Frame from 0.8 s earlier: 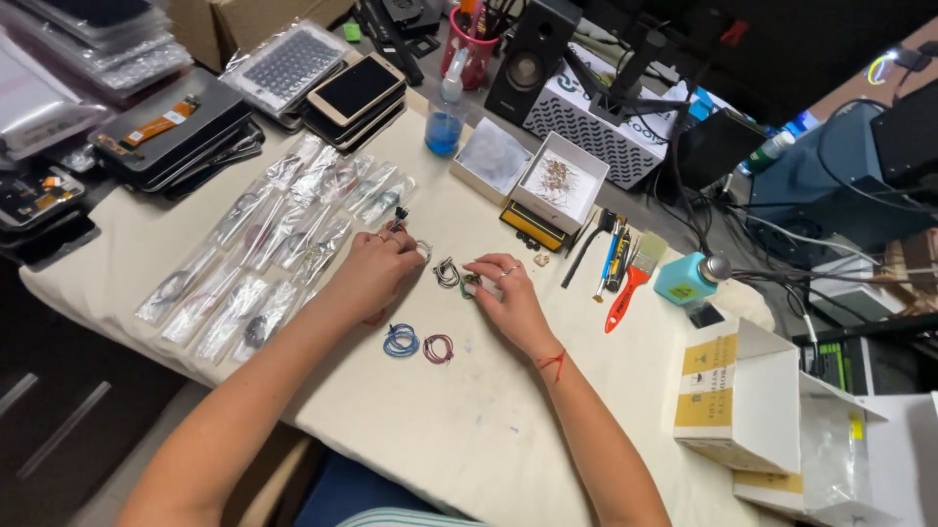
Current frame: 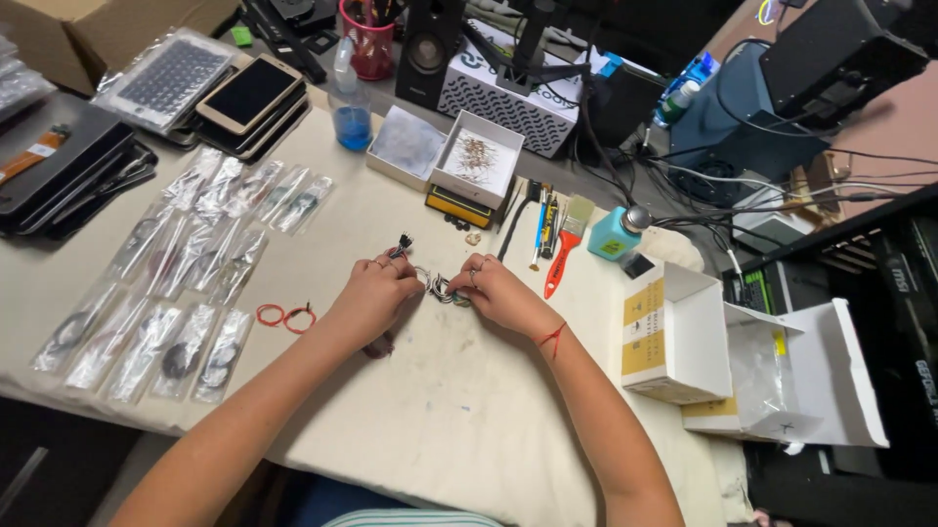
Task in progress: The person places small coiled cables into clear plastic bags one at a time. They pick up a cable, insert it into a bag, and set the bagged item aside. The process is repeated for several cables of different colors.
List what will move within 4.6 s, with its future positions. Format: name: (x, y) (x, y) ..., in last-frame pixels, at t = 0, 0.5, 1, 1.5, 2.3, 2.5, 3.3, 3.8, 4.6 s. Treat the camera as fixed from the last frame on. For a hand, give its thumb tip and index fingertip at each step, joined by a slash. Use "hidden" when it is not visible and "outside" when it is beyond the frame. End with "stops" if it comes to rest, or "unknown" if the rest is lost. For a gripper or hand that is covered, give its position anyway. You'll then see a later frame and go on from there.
green and white coiled cable: (460, 297) (516, 310) (520, 309) stops
black and white coiled cable: (441, 288) (496, 296) stops
white coiled cable: (419, 277) (473, 286) stops
red and black cable coil with connectors: (397, 255) (451, 266) (449, 269) (438, 270) stops
blue coiled cable: (337, 341) (337, 341) (337, 341) (337, 341) (337, 341) (339, 342) (401, 337) (490, 339) (492, 341)
pink and black coiled cable: (378, 347) (378, 347) (378, 347) (378, 347) (378, 347) (378, 347) (453, 340) (522, 346) (524, 348)
small red coiled cable: (270, 315) (270, 315) (270, 315) (270, 315) (270, 315) (270, 315) (270, 315) (270, 315) (317, 316)
left hand: (408, 295)/(415, 294) (469, 315)/(475, 301) (448, 288)/(448, 245) (448, 294)/(449, 243) (383, 284)/(394, 244) (334, 338)/(337, 301) (399, 351)/(405, 329) (485, 351)/(494, 323) (274, 320)/(287, 297)
right hand: (457, 291)/(446, 288) (519, 305)/(502, 293) (519, 323)/(521, 287) (507, 317)/(518, 278) (504, 306)/(510, 294) (412, 349)/(418, 323) (445, 353)/(458, 330) (516, 358)/(529, 338) (378, 368)/(380, 350)

